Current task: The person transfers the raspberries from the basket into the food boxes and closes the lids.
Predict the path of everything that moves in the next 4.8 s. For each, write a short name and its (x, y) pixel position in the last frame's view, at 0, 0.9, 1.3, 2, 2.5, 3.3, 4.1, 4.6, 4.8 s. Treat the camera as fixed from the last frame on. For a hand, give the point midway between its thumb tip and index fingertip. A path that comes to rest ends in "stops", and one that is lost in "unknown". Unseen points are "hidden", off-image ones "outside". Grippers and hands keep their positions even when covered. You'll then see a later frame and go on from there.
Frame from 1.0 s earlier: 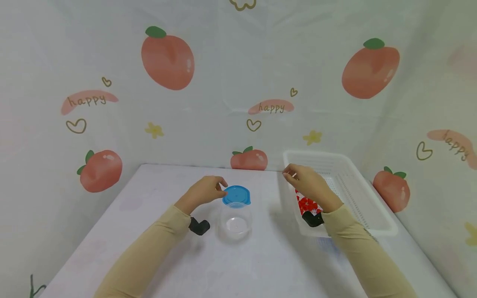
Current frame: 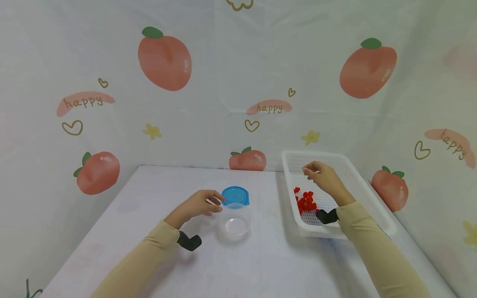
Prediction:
right hand: (302, 171) (300, 180) (303, 181) (308, 186) (309, 193) (310, 199) stops

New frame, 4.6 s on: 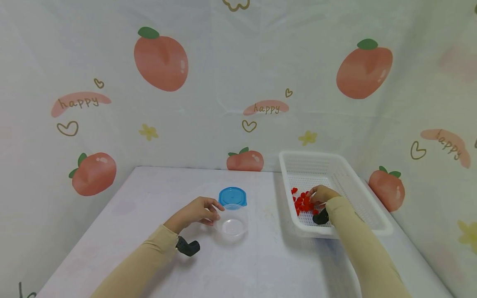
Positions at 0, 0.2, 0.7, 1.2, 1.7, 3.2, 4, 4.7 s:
red raspberry: (308, 199) (308, 199) (308, 200) (309, 192) (306, 182) (262, 184) (244, 207) (243, 211)
right hand: (308, 202) (308, 203) (310, 202) (309, 194) (305, 184) (263, 186) (243, 209) (241, 214)

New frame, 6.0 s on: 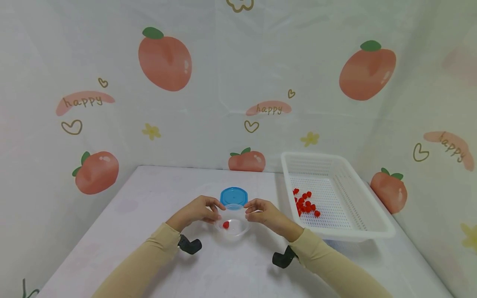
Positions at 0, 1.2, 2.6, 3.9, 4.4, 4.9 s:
right hand: (243, 214) (296, 159) (305, 191) (307, 206) (306, 205) (305, 196)

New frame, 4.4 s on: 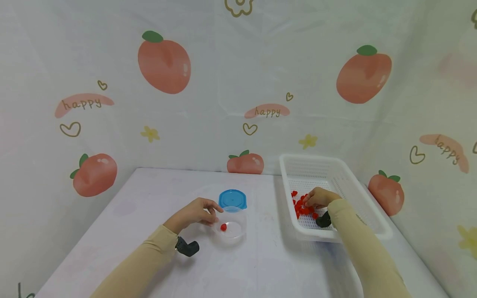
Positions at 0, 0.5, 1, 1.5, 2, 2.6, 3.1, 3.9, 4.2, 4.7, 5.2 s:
red raspberry: (305, 204) (305, 196) (305, 177) (294, 163) (277, 164) (256, 183) (244, 204) (244, 215) (243, 216) (243, 216) (238, 223)
right hand: (304, 207) (304, 198) (304, 177) (292, 163) (275, 164) (252, 185) (240, 207) (239, 217) stops

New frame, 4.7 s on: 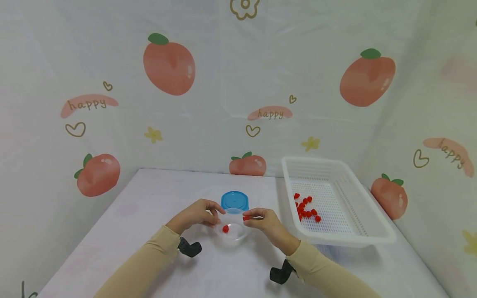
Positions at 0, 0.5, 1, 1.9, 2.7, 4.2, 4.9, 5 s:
red raspberry: (245, 218) (241, 224) (230, 235) stops
right hand: (242, 220) (242, 219) (242, 219) (255, 193) (300, 160) (310, 199) (311, 212) (311, 212)

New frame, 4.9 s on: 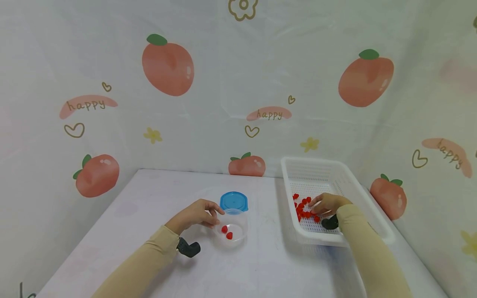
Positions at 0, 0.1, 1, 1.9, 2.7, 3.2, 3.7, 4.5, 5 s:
red raspberry: (312, 213) (312, 213) (312, 212) (314, 197) (310, 171) (288, 173) (264, 191) (243, 220) (242, 223)
right hand: (310, 212) (310, 213) (313, 216) (312, 198) (310, 171) (285, 175) (261, 193) (239, 222) (238, 225)

